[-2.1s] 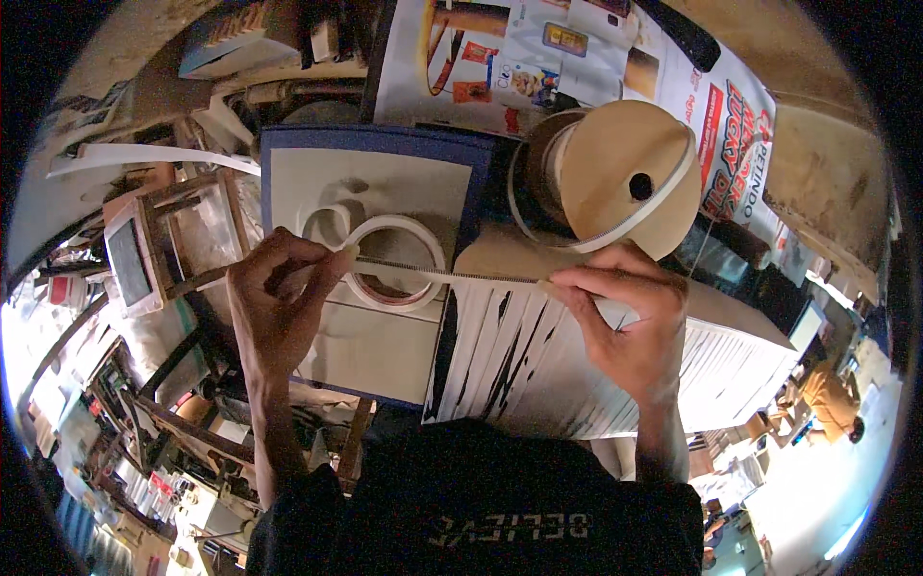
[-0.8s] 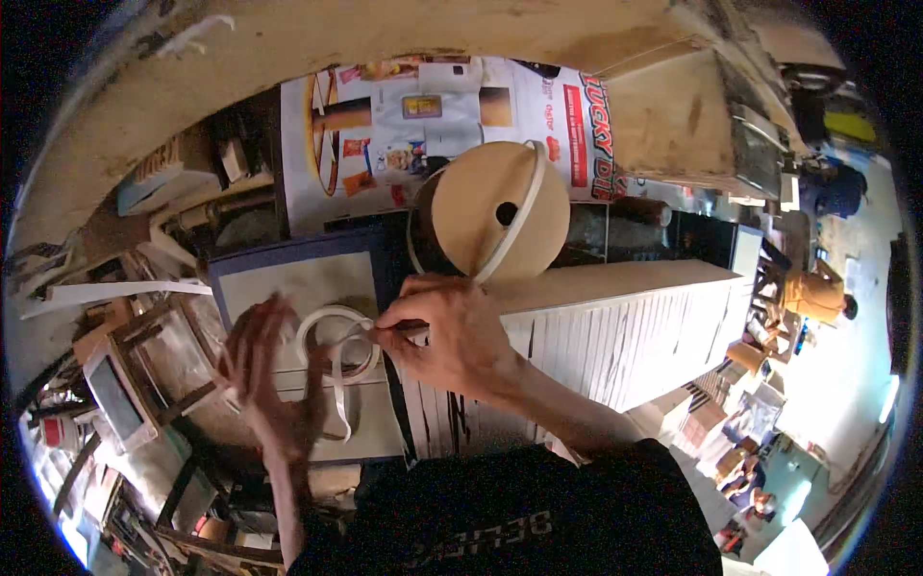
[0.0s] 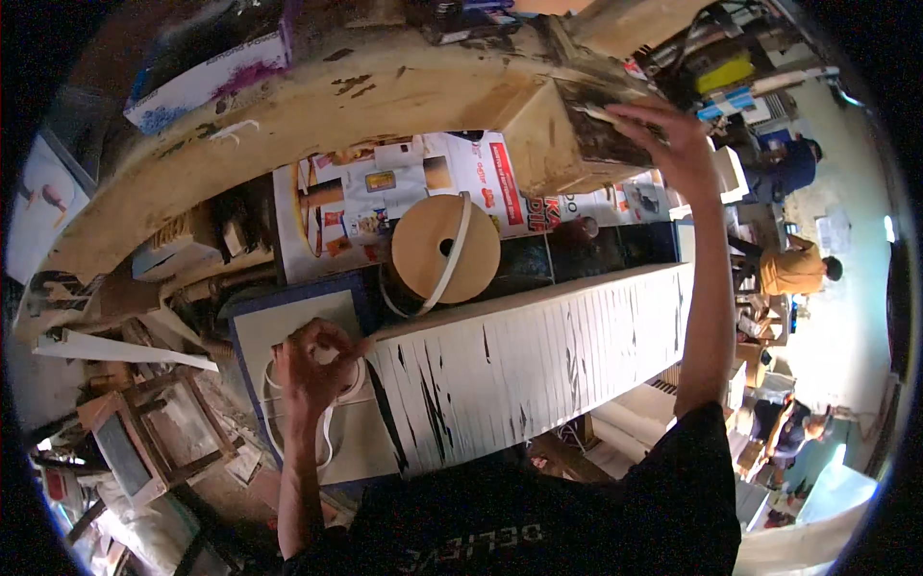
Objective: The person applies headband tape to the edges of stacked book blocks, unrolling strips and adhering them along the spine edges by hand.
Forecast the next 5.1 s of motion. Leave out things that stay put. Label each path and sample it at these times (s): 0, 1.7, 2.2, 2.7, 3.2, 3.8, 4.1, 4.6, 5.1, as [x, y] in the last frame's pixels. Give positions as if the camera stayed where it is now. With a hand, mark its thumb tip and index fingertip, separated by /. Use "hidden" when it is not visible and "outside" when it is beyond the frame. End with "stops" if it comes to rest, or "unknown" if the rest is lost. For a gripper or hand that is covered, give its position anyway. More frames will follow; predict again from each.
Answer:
white headband tape strip: [326, 425] [330, 420] [333, 428] [331, 425] [338, 425] [334, 425] [333, 406] [350, 435] [352, 447]
yellow utility knife: [603, 115] [671, 135] [512, 294] [385, 351] [358, 358] [334, 292] [322, 255] [520, 320] [532, 331]
left hand: [363, 343]/[346, 346] [349, 342]/[339, 343] [353, 345]/[350, 334] [362, 343]/[356, 337] [368, 337]/[364, 335] [361, 347]/[354, 334] [313, 335]/[318, 333] [329, 455]/[332, 449] [333, 496]/[334, 489]
right hand: [626, 122]/[617, 105] [700, 145]/[703, 117] [555, 317]/[533, 287] [429, 357]/[388, 339] [375, 366]/[382, 354] [340, 363]/[351, 362] [342, 254]/[326, 235] [531, 338]/[527, 316] [422, 479]/[411, 473]

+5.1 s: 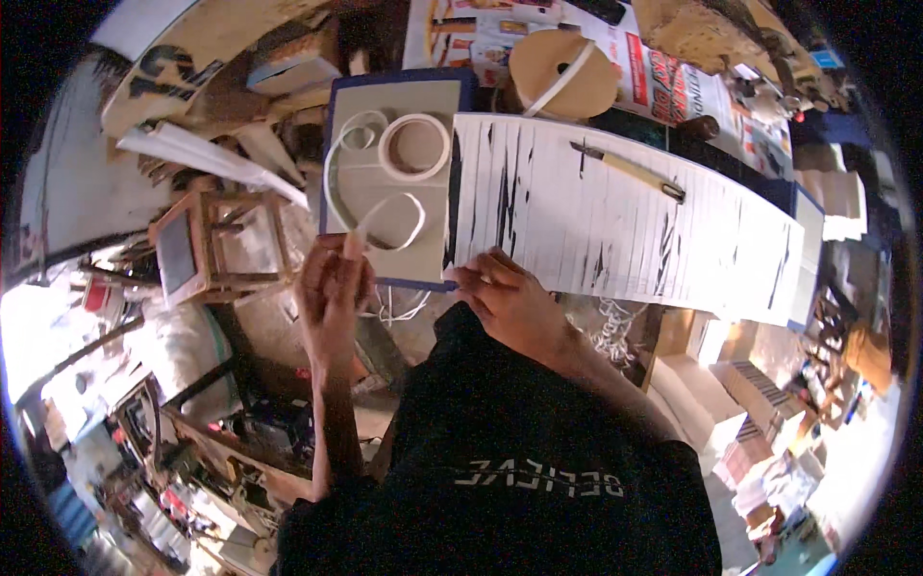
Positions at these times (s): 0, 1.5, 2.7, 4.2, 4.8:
white headband tape strip: [401, 202] [384, 288] [388, 309] [491, 309] [499, 355]
left hand: [353, 247]/[360, 247] [380, 356]/[369, 338] [384, 363]/[376, 349] [482, 363]/[479, 353] [530, 397]/[530, 387]
right hand: [462, 297]/[453, 281] [441, 279]/[444, 270] [453, 266]/[458, 252] [606, 432]/[607, 435] [549, 403]/[553, 399]

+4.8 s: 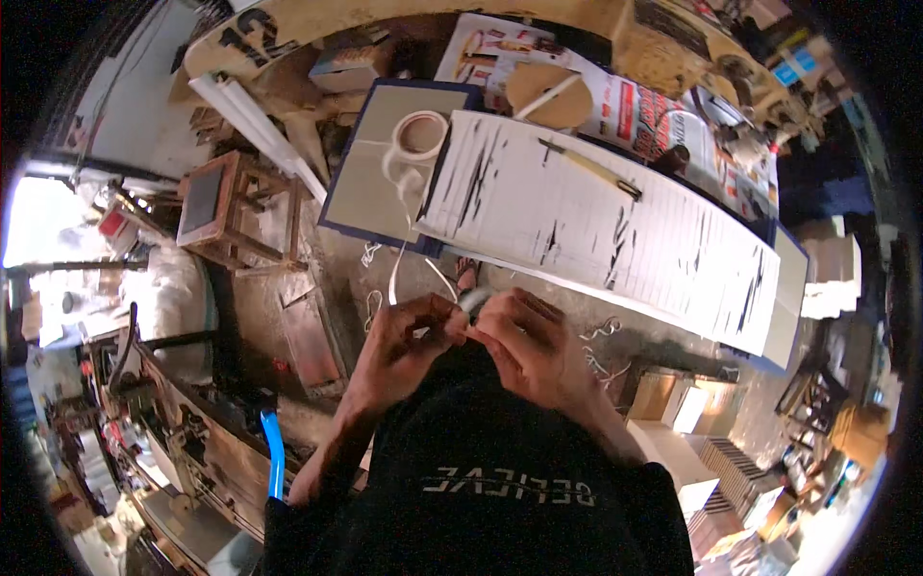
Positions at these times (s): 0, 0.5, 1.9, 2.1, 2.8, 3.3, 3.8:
white headband tape strip: [437, 274] [441, 262] [546, 336] [645, 262] [647, 322] [633, 320] [621, 333]
left hand: [459, 325]/[463, 320] [340, 268]/[391, 269] [647, 267]/[626, 295] [628, 292]/[611, 312] [630, 320]/[640, 311] [605, 330]/[625, 318] [606, 313]/[618, 310]
right hand: [479, 339]/[481, 330] [441, 359]/[447, 256] [431, 389]/[435, 386] [645, 341]/[654, 320] [653, 353]/[665, 323] [640, 355]/[653, 332] [646, 349]/[649, 322]

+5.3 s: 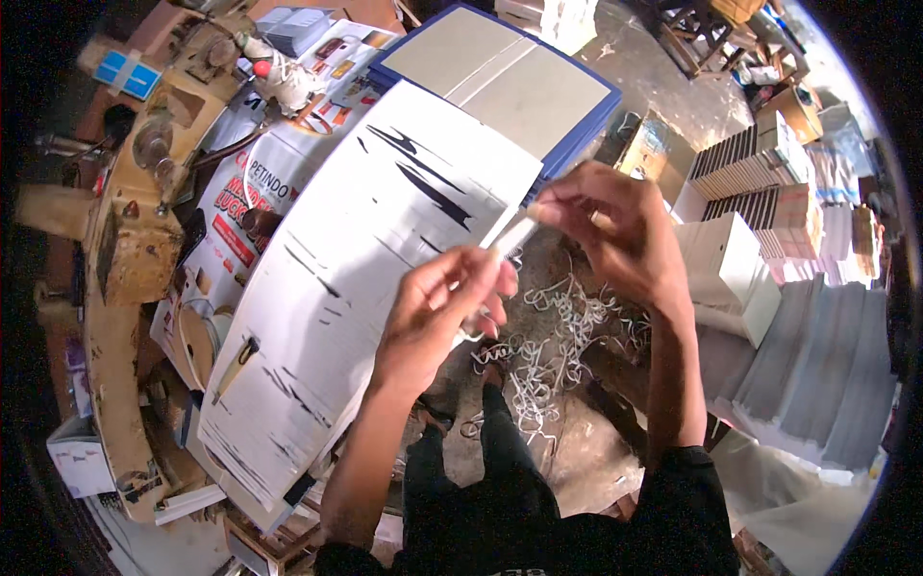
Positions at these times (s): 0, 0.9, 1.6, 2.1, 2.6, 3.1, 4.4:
white headband tape strip: [508, 240] [514, 189] [512, 188] [509, 189] [499, 207] [474, 231] [465, 247]
left hand: [491, 261]/[509, 262] [494, 202]/[482, 210] [496, 201]/[483, 212] [489, 205]/[477, 213] [499, 240]/[480, 222] [441, 277]/[418, 296] [428, 279]/[417, 301]
right hand: [543, 210]/[542, 198] [537, 158]/[536, 157] [545, 159]/[542, 153] [539, 160]/[540, 158] [535, 161]/[540, 165] [536, 162]/[540, 162] [542, 208]/[516, 195]

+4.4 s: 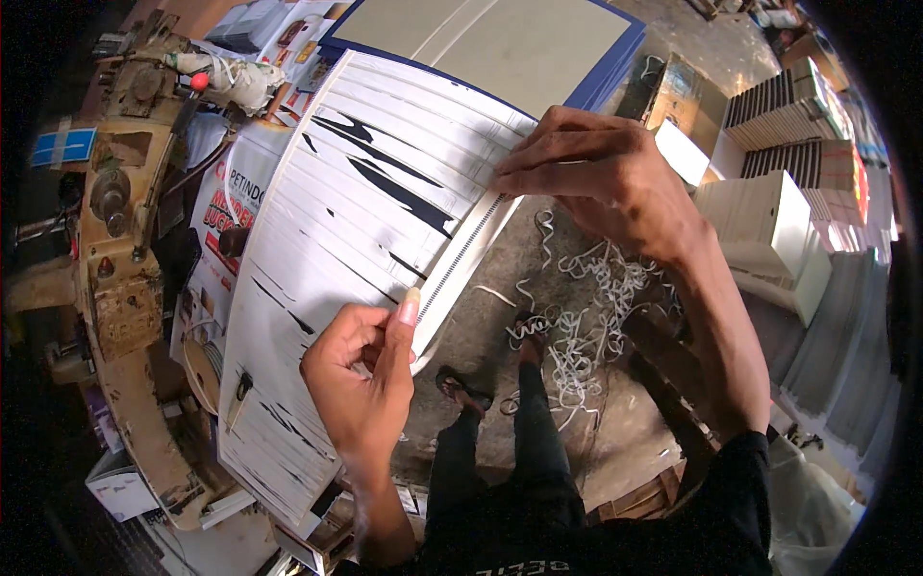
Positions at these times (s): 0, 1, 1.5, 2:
white headband tape strip: [450, 259] [436, 285] [414, 321] [417, 319]
left hand: [408, 305]/[401, 330] [413, 303]/[403, 326] [385, 364]/[381, 354] [395, 348]/[390, 359]
right hand: [551, 192]/[510, 181] [505, 274]/[464, 260] [489, 292]/[450, 281] [498, 297]/[450, 283]

